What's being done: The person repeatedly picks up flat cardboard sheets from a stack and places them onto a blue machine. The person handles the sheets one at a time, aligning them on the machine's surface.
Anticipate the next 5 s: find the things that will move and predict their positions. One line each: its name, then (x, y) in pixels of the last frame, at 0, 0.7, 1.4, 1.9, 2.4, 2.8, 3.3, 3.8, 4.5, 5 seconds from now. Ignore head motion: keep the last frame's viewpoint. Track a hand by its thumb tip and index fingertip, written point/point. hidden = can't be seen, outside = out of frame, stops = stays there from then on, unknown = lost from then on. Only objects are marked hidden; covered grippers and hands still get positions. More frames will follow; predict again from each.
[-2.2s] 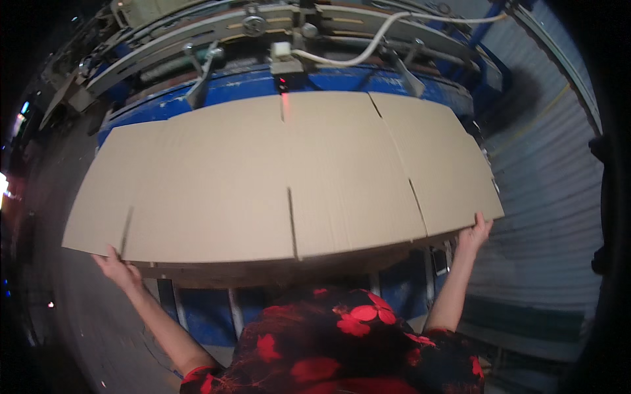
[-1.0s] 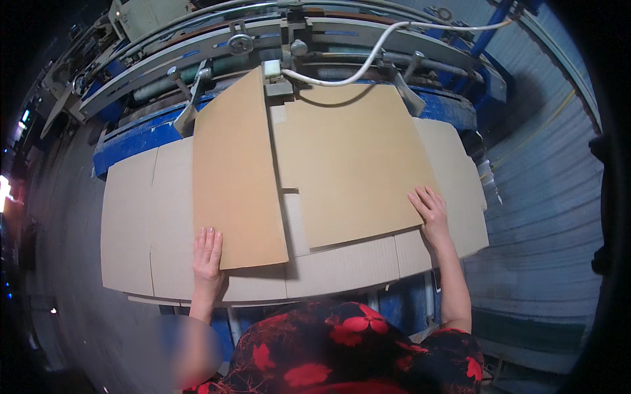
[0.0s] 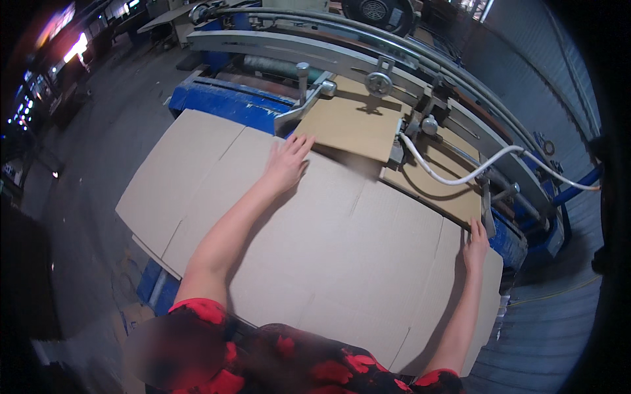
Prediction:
flat slotted cardboard sheet: (389, 148) (396, 121) hidden hidden hidden hidden hidden hidden hidden hidden
flat slotted cardboard sheet: (320, 246) (284, 251) (333, 285) (336, 322) (383, 269) (403, 198) (417, 129) (417, 129) hidden hidden
flat slotted cardboard sheet: hidden hidden hidden hidden (324, 258) (324, 258) (324, 258) (311, 242) (326, 249) (293, 258)
left hand: (300, 163)/(309, 139) (164, 231)/(145, 233) (126, 213)/(125, 210) (158, 261)/(157, 247) (239, 244)/(261, 232) (277, 189)/(301, 173) (249, 181)/(258, 163) (139, 220)/(133, 218) (112, 188)/(118, 180) (150, 270)/(147, 258)
right hand: (472, 239)/(474, 219) (466, 356)/(467, 355) (445, 362)/(457, 352) (446, 389)/(465, 378) (423, 322)/(416, 301) (444, 271)/(438, 248) (470, 266)/(477, 247) (450, 370)/(460, 369) (442, 371)/(453, 359) (409, 388)/(425, 374)

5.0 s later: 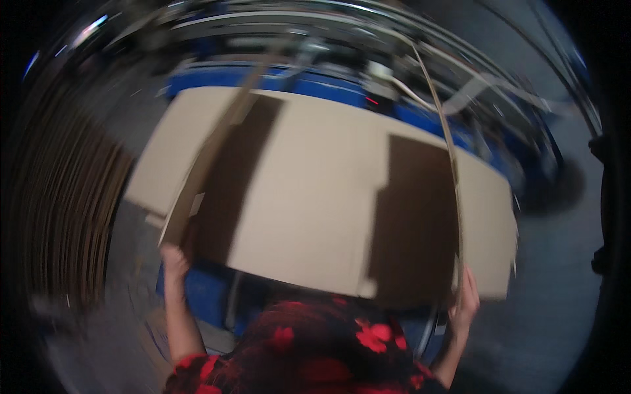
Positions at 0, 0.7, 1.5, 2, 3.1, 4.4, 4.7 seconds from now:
flat slotted cardboard sheet: (320, 197) (324, 187) (333, 180) (335, 183) (323, 182) (327, 182) (329, 178)
left hand: (193, 227)/(188, 217) (224, 227)/(217, 205) (223, 225)/(221, 202) (180, 233)/(177, 197) (60, 268)/(49, 263) (130, 254)/(119, 245) (148, 224)/(138, 212)
right hand: (455, 288)/(465, 271) (467, 224)/(471, 210) (478, 249)/(481, 241) (490, 257)/(490, 250) (481, 244)/(483, 240) (481, 252)/(482, 247) (480, 251)/(482, 246)

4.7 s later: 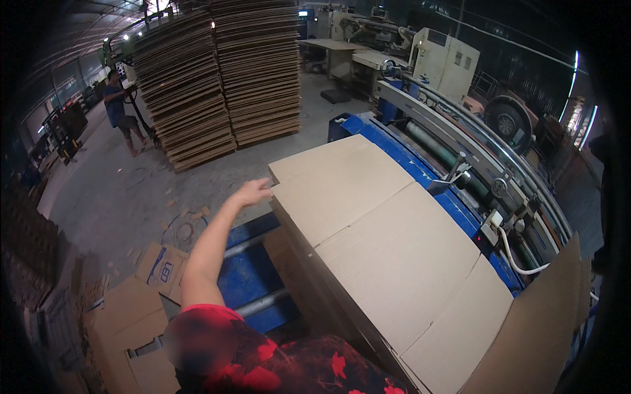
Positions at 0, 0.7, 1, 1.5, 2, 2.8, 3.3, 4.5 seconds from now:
flat slotted cardboard sheet: (409, 276) (412, 274) (401, 276) (427, 312) (455, 295) (485, 236) (504, 220) hidden
flat slotted cardboard sheet: (338, 173) (338, 173) (338, 173) (338, 173) (338, 173) (338, 173) (420, 285) (435, 322)
left hand: (271, 193)/(268, 180) (291, 189)/(275, 186) (299, 180)/(302, 178) (304, 217)/(309, 209) (377, 253)/(401, 256) (437, 220)/(455, 214) (290, 203)/(270, 194) (295, 202)/(301, 198)
right hand: outside outside outside outside (447, 378)/(454, 360) (506, 313)/(511, 296) outside outside

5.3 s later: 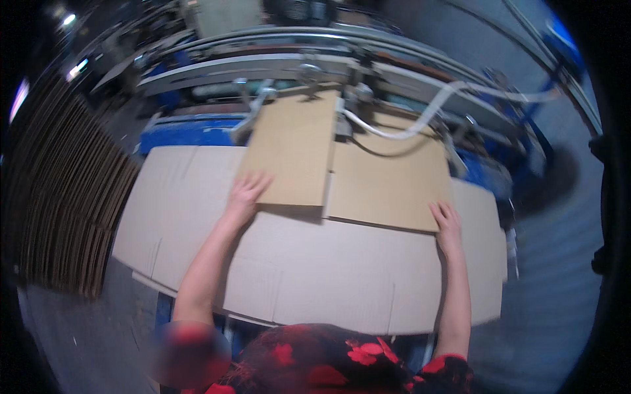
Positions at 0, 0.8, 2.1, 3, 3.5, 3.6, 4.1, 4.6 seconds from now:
flat slotted cardboard sheet: (345, 163) (331, 91) hidden hidden hidden hidden hidden hidden
flat slotted cardboard sheet: (315, 256) (274, 235) (299, 260) (346, 220) (333, 144) (330, 132) (321, 97) (321, 97)
flat slotted cardboard sheet: hidden hidden hidden (281, 230) (281, 230) (281, 230) (281, 230) (254, 240)
left hand: (253, 197)/(270, 176) (159, 263)/(143, 265) (111, 261)/(111, 247) (235, 244)/(242, 229) (263, 180)/(277, 162) (270, 166)/(284, 150) (166, 246)/(142, 240) (154, 249)/(143, 256)
right hand: (442, 223)/(433, 206) (478, 290)/(489, 285) (485, 320)/(499, 307) (395, 284)/(384, 267) (412, 208)/(397, 192) (413, 192)/(399, 175) (463, 272)/(476, 263) (469, 305)/(474, 301)

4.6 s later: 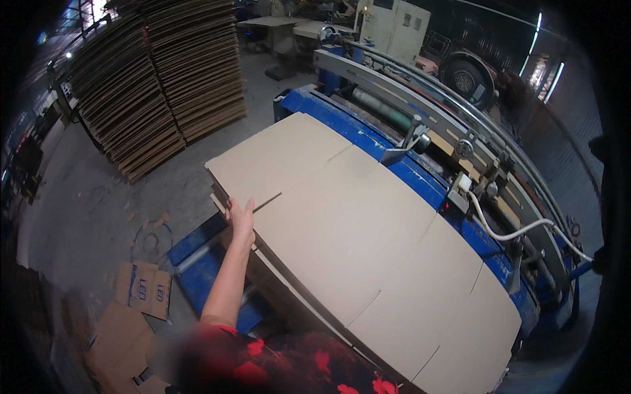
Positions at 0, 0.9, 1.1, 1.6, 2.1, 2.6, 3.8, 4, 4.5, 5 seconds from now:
flat slotted cardboard sheet: (370, 251) (414, 294) (405, 284) (423, 289) (442, 293) (444, 287) (472, 183) (472, 183) (472, 183) hidden
flat slotted cardboard sheet: hidden hidden (489, 349) (489, 349) (489, 349) (489, 349) (489, 349) (489, 349) (365, 254) (413, 289)
left hand: (251, 199)/(230, 195) (230, 200)/(231, 190) (255, 227)/(260, 211) (272, 243)/(282, 224) (264, 218)/(267, 215) (310, 237)/(321, 218) (349, 202)/(358, 187) (256, 207)/(237, 190) (240, 185)/(232, 186) (240, 150)/(248, 145)
right hand: (467, 389)/(470, 389) outside (424, 387)/(439, 375) (419, 385)/(426, 365) outside/(458, 378) (442, 372)/(447, 354) (487, 332)/(498, 319) outside outside outside/(463, 390)

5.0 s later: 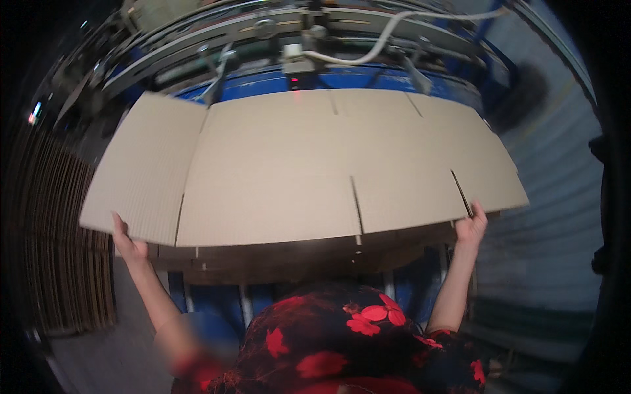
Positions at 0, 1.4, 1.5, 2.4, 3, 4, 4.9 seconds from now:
flat slotted cardboard sheet: (311, 163) (344, 108) (331, 99) (286, 40) (286, 40) hidden hidden
flat slotted cardboard sheet: hidden (342, 180) (342, 180) (342, 180) (260, 188) (283, 176) (326, 163)
left hand: (114, 213)/(118, 203) (236, 180)/(247, 156) (240, 163)/(250, 141) (179, 245)/(161, 258) (161, 240)/(162, 235) (98, 248)/(104, 231) (243, 226)/(249, 199)
right hand: (473, 200)/(472, 193) (421, 161)/(405, 149) (416, 148)/(399, 136) (474, 177)/(481, 171) (483, 195)/(484, 197) (466, 195)/(458, 184) (443, 212)/(434, 194)

